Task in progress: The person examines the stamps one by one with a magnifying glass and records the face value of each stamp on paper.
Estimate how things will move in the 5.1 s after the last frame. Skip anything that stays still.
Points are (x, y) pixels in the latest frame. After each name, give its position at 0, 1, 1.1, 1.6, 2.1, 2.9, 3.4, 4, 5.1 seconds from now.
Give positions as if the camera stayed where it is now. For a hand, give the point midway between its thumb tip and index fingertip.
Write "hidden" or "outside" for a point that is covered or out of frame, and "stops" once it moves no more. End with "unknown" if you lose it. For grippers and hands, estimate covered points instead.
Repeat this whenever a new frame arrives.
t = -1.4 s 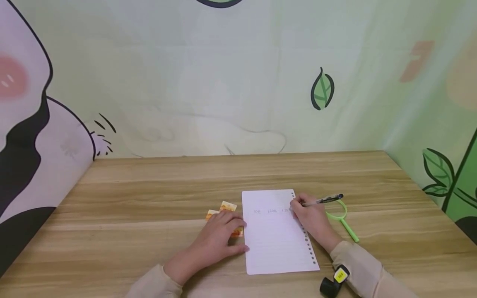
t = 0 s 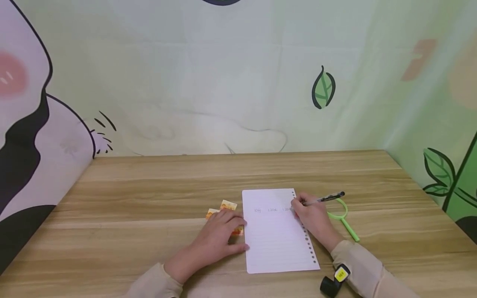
black and clear pen: (317, 201) (318, 200) (318, 199) (318, 198) (320, 199) (317, 199) (308, 210) (309, 214) (322, 224)
right hand: (287, 200) (287, 200) (288, 200) (289, 199) (288, 195) (287, 194) (294, 194) (302, 185) (302, 193)

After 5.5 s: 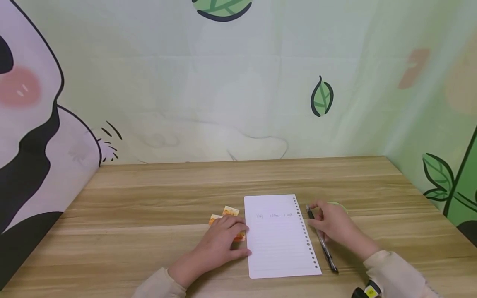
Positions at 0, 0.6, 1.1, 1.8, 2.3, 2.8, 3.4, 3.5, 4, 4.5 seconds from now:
green magnifying glass: (341, 222) (341, 222) (341, 222) (341, 222) (341, 222) (340, 221) (340, 220) (340, 218) (332, 202) (313, 193)
left hand: (246, 234) (246, 235) (242, 226) (222, 230) (216, 231) (219, 235) (220, 238) stops
right hand: (300, 208) (303, 208) (318, 206) (332, 218) (334, 221) (335, 227) (337, 224) (337, 220) (330, 208) (314, 201)

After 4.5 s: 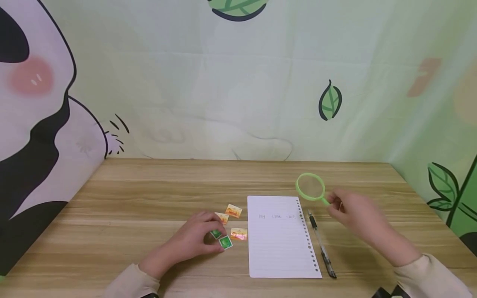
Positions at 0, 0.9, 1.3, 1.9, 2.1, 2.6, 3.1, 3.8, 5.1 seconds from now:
green magnifying glass: (318, 195) (263, 228) (249, 241) (244, 249) (244, 249) (243, 250) (243, 249) (271, 224) (339, 218)
left hand: (223, 236) (223, 236) (223, 235) (223, 234) (223, 235) (223, 235) (223, 235) (225, 235) (242, 232)
right hand: (318, 204) (272, 225) (260, 234) (254, 239) (254, 240) (253, 240) (253, 240) (278, 225) (335, 225)

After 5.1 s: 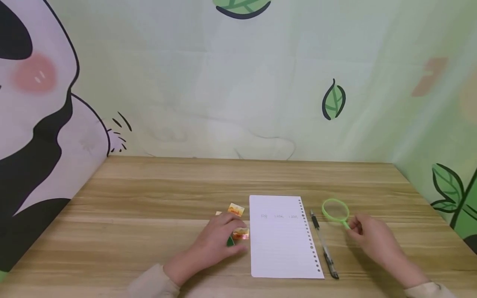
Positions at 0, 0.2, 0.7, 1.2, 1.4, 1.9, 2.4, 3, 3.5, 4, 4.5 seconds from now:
black and clear pen: (323, 243) (323, 243) (323, 243) (323, 243) (323, 243) (323, 243) (323, 243) (325, 244) (329, 238) (319, 221) (313, 216)
right hand: (337, 225) (339, 228) (340, 232) (337, 225) (327, 222) (313, 221) (306, 221) (305, 223) (307, 218) (308, 206) (303, 204)

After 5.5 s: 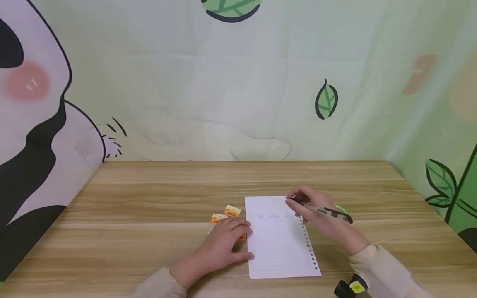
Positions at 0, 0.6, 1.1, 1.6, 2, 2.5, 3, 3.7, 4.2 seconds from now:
black and clear pen: (319, 209) (295, 212) (293, 213) (294, 215) (293, 214) (294, 214) stops
right hand: (280, 197) (262, 209) (260, 213) (263, 214) (263, 215) (265, 214) (265, 214) (267, 213) (269, 213)

